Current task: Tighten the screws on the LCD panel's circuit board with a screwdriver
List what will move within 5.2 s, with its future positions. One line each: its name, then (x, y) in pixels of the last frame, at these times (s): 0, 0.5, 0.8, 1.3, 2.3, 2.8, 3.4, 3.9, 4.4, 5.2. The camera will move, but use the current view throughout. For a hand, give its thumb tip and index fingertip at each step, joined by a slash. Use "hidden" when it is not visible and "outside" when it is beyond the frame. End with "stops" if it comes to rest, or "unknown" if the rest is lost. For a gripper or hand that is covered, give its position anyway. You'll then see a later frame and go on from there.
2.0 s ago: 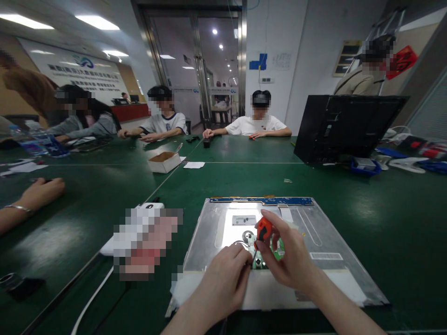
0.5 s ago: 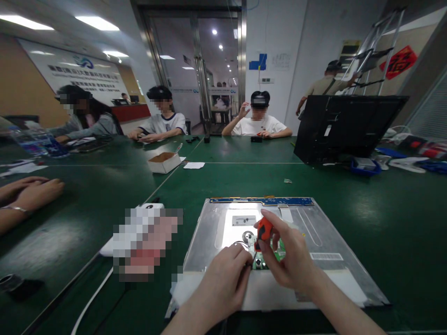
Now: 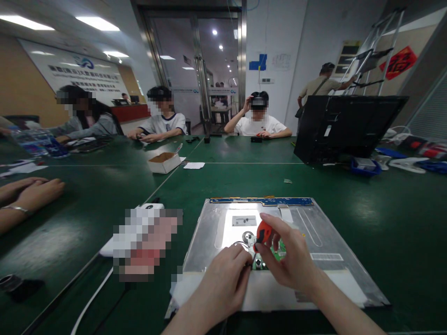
right hand: (261, 244)/(260, 217) (260, 242)/(261, 221) (261, 247)/(261, 223) (260, 245)/(260, 224) (263, 242)/(259, 226) (265, 243)/(272, 229) (271, 237)/(261, 220) (263, 241)/(268, 225) (263, 241)/(268, 220) (264, 242)/(266, 220)

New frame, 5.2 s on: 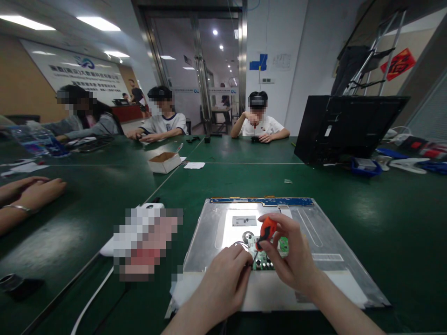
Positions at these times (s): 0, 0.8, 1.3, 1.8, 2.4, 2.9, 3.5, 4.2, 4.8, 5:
right hand: (265, 242)/(267, 220) (262, 241)/(272, 224) (268, 238)/(266, 217) (265, 238)/(268, 220) (266, 239)/(277, 224) (267, 239)/(266, 218) (269, 236)/(261, 215) (267, 234)/(263, 216) (265, 238)/(273, 221) (264, 238)/(268, 219)

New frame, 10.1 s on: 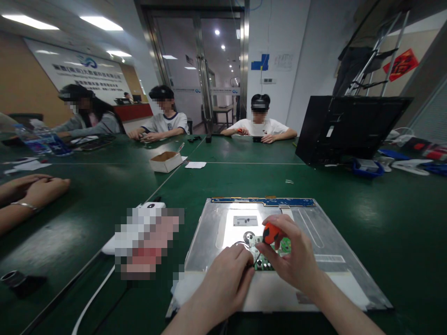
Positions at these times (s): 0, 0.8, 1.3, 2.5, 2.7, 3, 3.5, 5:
right hand: (262, 243)/(266, 222) (267, 244)/(265, 217) (268, 244)/(264, 216) (266, 243)/(263, 210) (267, 245)/(265, 212) (266, 246)/(264, 212) (266, 244)/(263, 211) (266, 247)/(263, 217)

